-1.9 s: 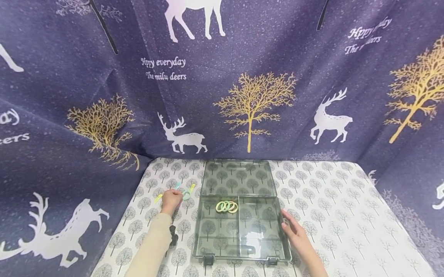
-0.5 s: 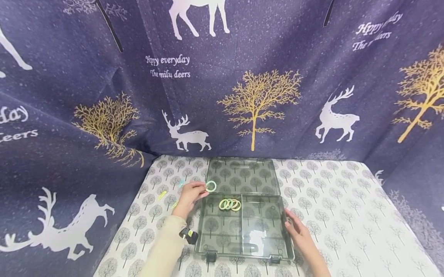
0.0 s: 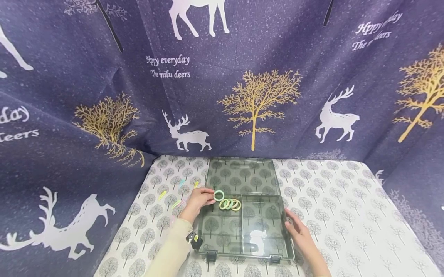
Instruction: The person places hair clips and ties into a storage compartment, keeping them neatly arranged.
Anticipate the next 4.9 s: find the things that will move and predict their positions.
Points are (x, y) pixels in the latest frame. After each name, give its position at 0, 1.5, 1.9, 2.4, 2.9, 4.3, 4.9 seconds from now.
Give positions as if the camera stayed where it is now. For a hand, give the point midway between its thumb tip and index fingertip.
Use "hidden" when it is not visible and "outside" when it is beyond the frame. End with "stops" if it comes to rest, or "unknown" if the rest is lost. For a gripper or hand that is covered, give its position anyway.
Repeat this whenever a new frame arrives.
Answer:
mint green hair tie: (219, 195) (217, 205) stops
left hand: (213, 195) (213, 198) (207, 193) (187, 191) (178, 196) (184, 207) (184, 207)

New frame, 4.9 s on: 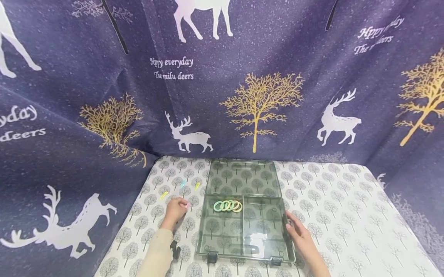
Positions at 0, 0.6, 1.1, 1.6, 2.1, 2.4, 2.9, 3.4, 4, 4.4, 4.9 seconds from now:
pink hair clip: (187, 205) (189, 195) (202, 185) (224, 186) (248, 194) (262, 199) (276, 207) stops
left hand: (185, 208) (188, 198) (201, 186) (223, 187) (247, 194) (262, 199) (276, 210) stops

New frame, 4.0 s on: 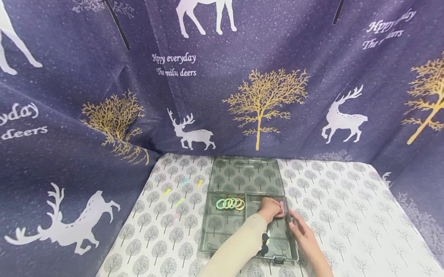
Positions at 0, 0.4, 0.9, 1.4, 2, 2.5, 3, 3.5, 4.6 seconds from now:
pink hair clip: (176, 219) (176, 219) (176, 219) (176, 219) (176, 219) (176, 219) (175, 219) (174, 219) (185, 211)
left hand: (282, 211) (282, 212) (280, 211) (277, 202) (242, 189) (196, 191) (173, 205) (174, 215) (183, 212)

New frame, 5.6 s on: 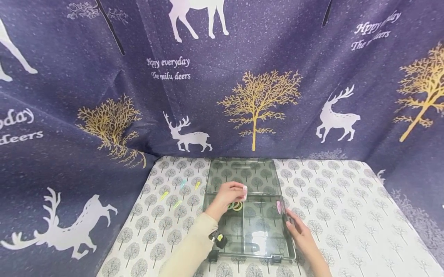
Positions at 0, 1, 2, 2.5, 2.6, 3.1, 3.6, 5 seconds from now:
pink hair clip: (245, 192) (276, 202) (274, 207) stops
left hand: (245, 191) (277, 205) (274, 211) (275, 210) (275, 210) (273, 210) (272, 204) (171, 198)

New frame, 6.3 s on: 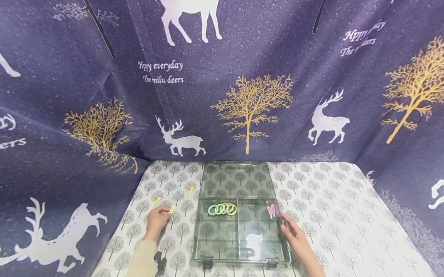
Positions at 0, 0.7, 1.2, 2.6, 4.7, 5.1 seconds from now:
light green hair clip: (172, 209) (179, 200) (207, 190) (267, 203) (267, 211) (266, 212)
left hand: (168, 215) (176, 203) (206, 192) (268, 206) (264, 213) (263, 204)

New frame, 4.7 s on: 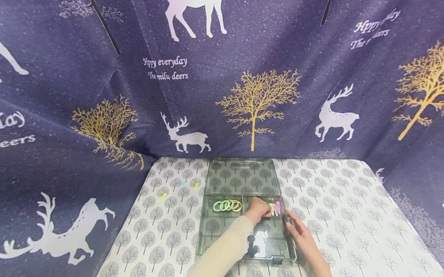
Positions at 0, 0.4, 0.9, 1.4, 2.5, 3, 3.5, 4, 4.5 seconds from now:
yellow hair clip: (196, 186) (196, 186) (196, 186) hidden (197, 186) (196, 186) (195, 178) (225, 175) (249, 183)
left hand: (269, 211) (268, 202) (243, 187) (204, 180) (194, 188) (194, 188) (195, 180) (225, 177) (249, 182)

